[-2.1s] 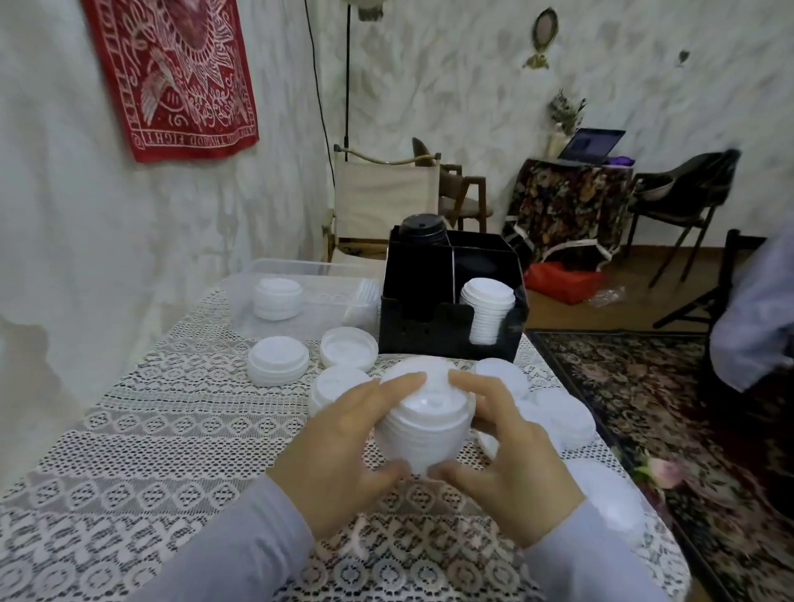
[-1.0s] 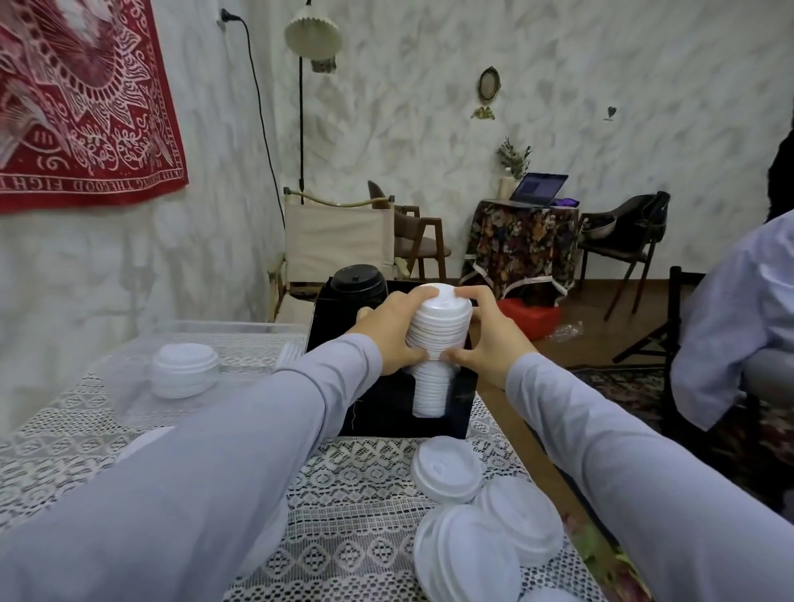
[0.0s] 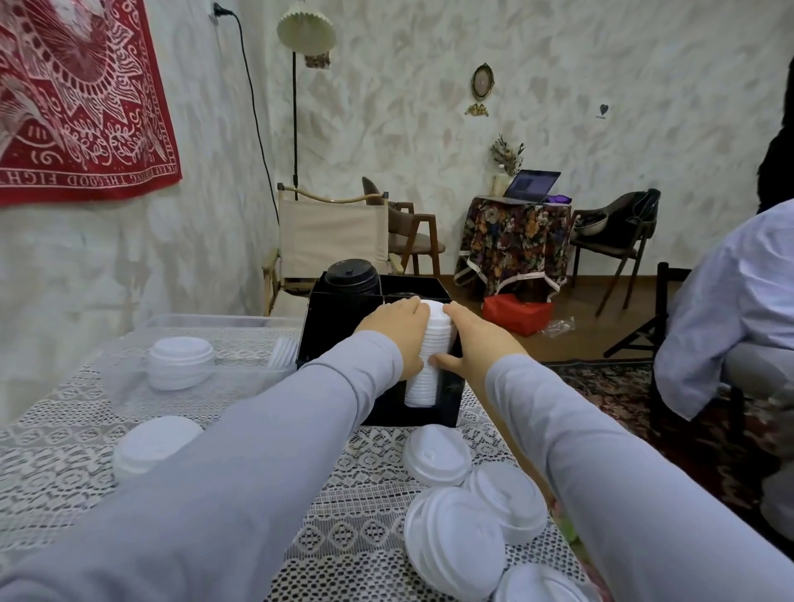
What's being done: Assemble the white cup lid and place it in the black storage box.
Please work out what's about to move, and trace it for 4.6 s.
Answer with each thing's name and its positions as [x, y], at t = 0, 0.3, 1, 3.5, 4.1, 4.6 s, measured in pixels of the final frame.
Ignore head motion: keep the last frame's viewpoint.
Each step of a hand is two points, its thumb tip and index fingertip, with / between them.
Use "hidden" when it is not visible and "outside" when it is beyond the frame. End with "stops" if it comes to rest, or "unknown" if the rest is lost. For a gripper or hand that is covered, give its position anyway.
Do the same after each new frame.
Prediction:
short stack of white cup lids: [454, 541] [454, 541] [482, 546] outside outside outside
left hand: [424, 354]/[426, 308] [414, 347]/[426, 290] [495, 593]/[489, 490] outside/[286, 569] outside outside
right hand: [433, 356]/[441, 309] [447, 342]/[445, 293] [495, 524]/[463, 482] outside/[343, 598] outside [410, 562]/[419, 575]

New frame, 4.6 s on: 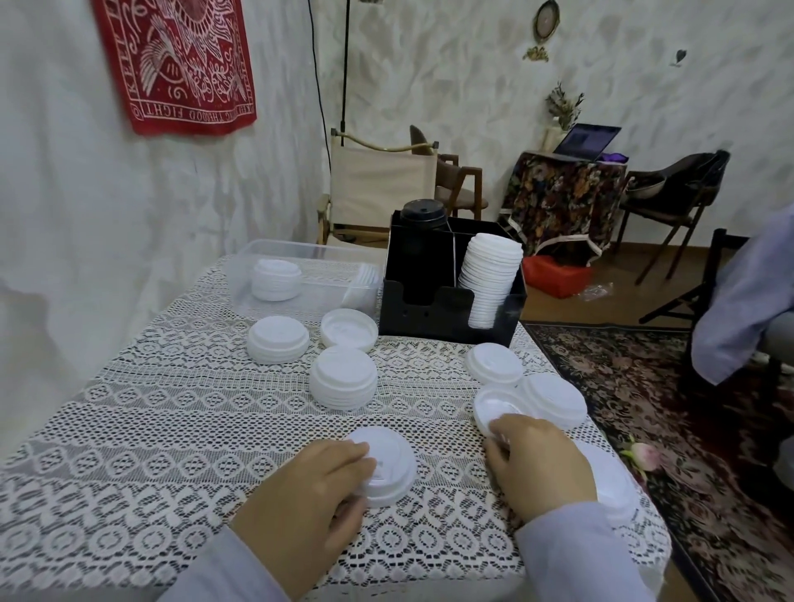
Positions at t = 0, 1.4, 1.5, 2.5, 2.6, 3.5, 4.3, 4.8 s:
short stack of white cup lids: [380, 464] [379, 482] [378, 482] [374, 488] [375, 488] [386, 487] [381, 486] hidden
white cup lid: [502, 413] [360, 421] [371, 420] [374, 454] [375, 453] [384, 457] [378, 457] hidden
nested white cup lids: [553, 400] [553, 400] [553, 400] [553, 400] [553, 400] [544, 396] [450, 445] [382, 435]
left hand: [366, 505]/[376, 482] [399, 462]/[345, 379] [400, 455]/[347, 382] [366, 483]/[359, 404] [371, 484]/[362, 404] [386, 503]/[395, 441] [364, 491]/[375, 432] [352, 470]/[366, 417]
right hand: [483, 422]/[488, 433] [379, 416]/[383, 373] [370, 464]/[377, 399] [381, 489]/[382, 420] [381, 491]/[380, 420] [546, 430]/[540, 361] [449, 492]/[420, 400] [381, 489]/[358, 382]

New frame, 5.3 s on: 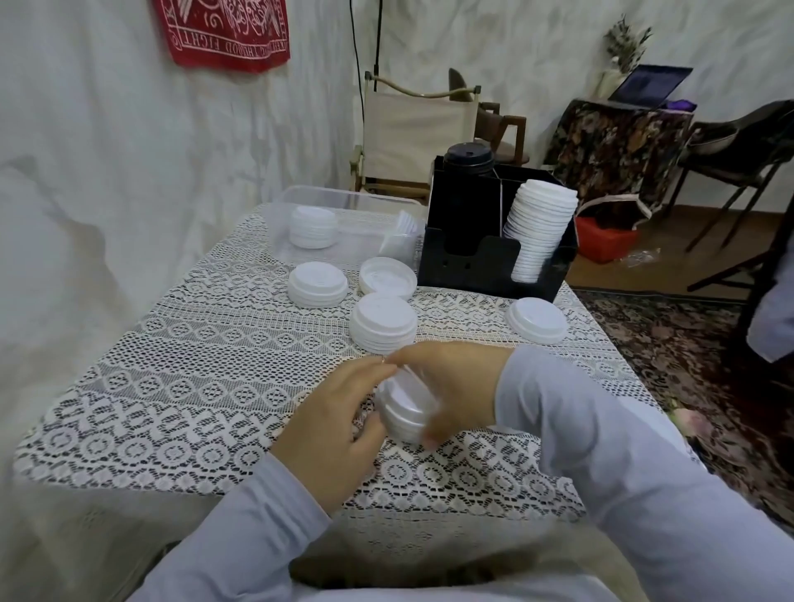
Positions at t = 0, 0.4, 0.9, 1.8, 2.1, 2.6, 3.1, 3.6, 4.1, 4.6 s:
nested white cup lids: [407, 397] [416, 399] [500, 397] [421, 345] [421, 363] [421, 390] [419, 390] [423, 391] stops
white cup lid: [658, 425] [658, 425] [658, 425] [658, 425] [658, 425] [658, 425] [658, 425] [658, 425] [641, 434] [523, 392]
left hand: [384, 406]/[404, 360] [387, 434]/[414, 412] [389, 428]/[412, 397] [431, 367]/[388, 304] [450, 417]/[406, 316] [427, 431]/[419, 349] [400, 425]/[398, 357] [383, 421]/[392, 398] [387, 427]/[393, 393] [390, 426]/[398, 389]
right hand: [413, 443]/[374, 368] [409, 453]/[373, 383] [487, 442]/[469, 345] [404, 411]/[431, 306] [433, 404]/[450, 336] [430, 428]/[435, 363] [430, 423]/[430, 376] [427, 421]/[427, 362] [598, 453]/[629, 378] [496, 436]/[496, 337]

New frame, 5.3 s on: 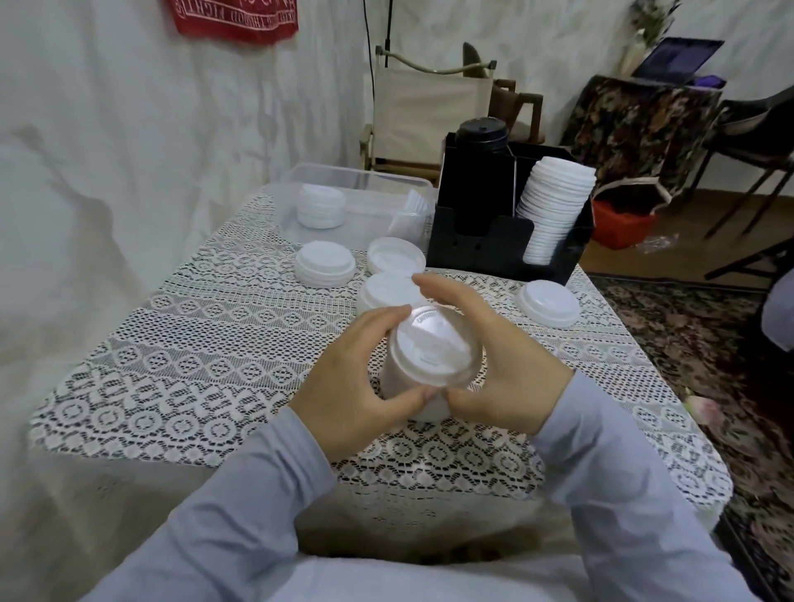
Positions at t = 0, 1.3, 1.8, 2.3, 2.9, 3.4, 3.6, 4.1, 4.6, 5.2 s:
white cup lid: [434, 346] [425, 367] [433, 364] [432, 362] hidden hidden hidden hidden hidden hidden
white cup lid: [548, 303] [548, 303] [548, 303] [541, 295] [434, 353] [423, 361] [429, 366] [425, 370] [426, 362] [426, 360]
nested white cup lids: [396, 257] [396, 257] [396, 257] [396, 257] [396, 257] [396, 257] [396, 257] [396, 257] [394, 258] [420, 239]
left hand: [442, 387]/[416, 302] [429, 404]/[405, 333] [417, 391]/[417, 374] [413, 383]/[417, 362] [402, 364]/[401, 318] [392, 380]/[412, 325] [386, 382]/[417, 356] [383, 387]/[416, 373] [385, 381]/[412, 344] [403, 359]/[419, 318]
right hand: [439, 392]/[412, 279] [422, 415]/[431, 329] [432, 400]/[435, 326] [511, 304]/[545, 277] [412, 396]/[410, 319] [393, 399]/[399, 329] [396, 403]/[398, 331] [398, 407]/[394, 330] [425, 274]/[409, 260] [442, 251]/[435, 248]

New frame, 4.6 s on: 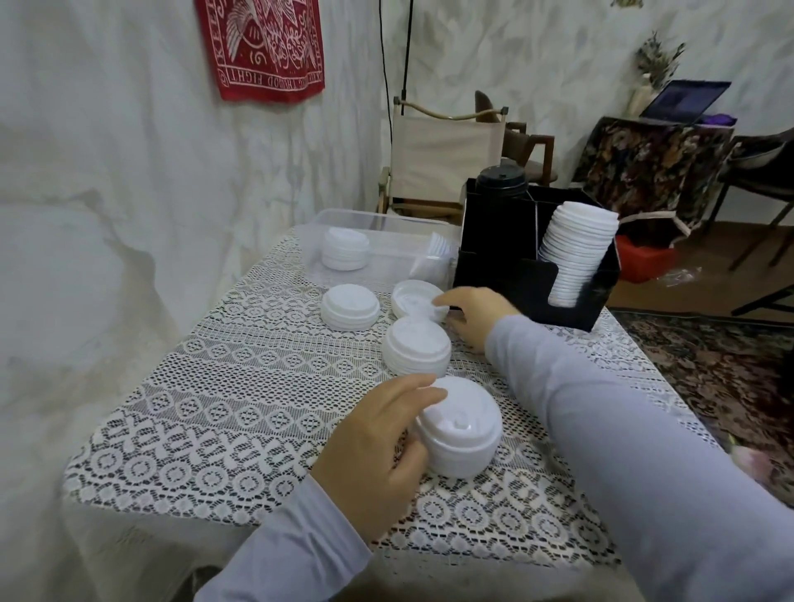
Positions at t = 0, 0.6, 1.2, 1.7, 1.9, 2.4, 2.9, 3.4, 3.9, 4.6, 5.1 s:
short stack of white cup lids: [459, 460] [459, 460] [462, 465] [462, 465] [462, 465] [462, 465] [462, 465] [462, 465] [472, 466] [474, 468] [462, 464]
nested white cup lids: [418, 300] [447, 286] [488, 377] [452, 383] [455, 389] [454, 392] [461, 385] [501, 342] [565, 387] [550, 379] [474, 350]
white cup lid: hidden hidden hidden hidden hidden [537, 363] [540, 420] stops
left hand: [417, 433]/[442, 393] [435, 411]/[450, 367] [531, 445]/[487, 305] [480, 436]/[436, 342] [478, 451]/[438, 344] [468, 442]/[435, 340] [484, 434]/[439, 332] [461, 407]/[430, 332] [481, 453]/[475, 382] [489, 465]/[477, 386] [467, 392]/[434, 323]
right hand: [449, 317]/[432, 302] [469, 297]/[462, 294] [476, 324]/[454, 339] [471, 454]/[452, 357] [467, 448]/[456, 358] [514, 405]/[532, 344] [507, 409]/[496, 322] [492, 362]/[509, 329] [547, 402]/[566, 381] [531, 393]/[554, 372] [468, 389]/[483, 337]

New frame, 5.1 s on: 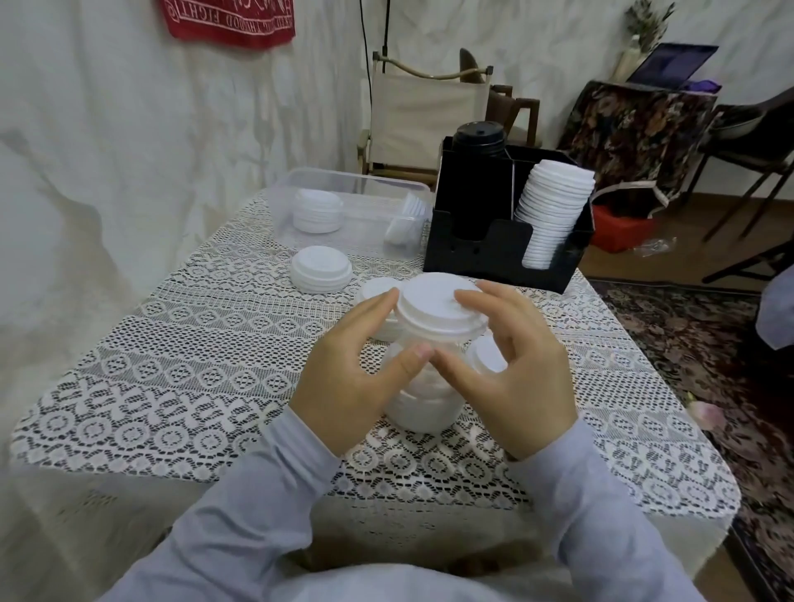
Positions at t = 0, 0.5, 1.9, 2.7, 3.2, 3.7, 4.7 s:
nested white cup lids: [440, 305] [433, 331] [428, 363] [428, 360] hidden hidden hidden
white cup lid: [488, 355] [488, 355] [488, 355] [488, 324] [432, 352] [431, 361] [431, 363]
left hand: [430, 345]/[401, 279] [446, 370]/[410, 287] [421, 390]/[415, 351] [412, 364]/[417, 317] [404, 366]/[409, 309] [407, 380]/[420, 341] [406, 386]/[414, 338]
right hand: [433, 343]/[450, 293] [470, 366]/[477, 312] [449, 402]/[441, 352] [454, 354]/[484, 289] [400, 386]/[420, 320] [409, 396]/[416, 327] [420, 279]/[420, 246]

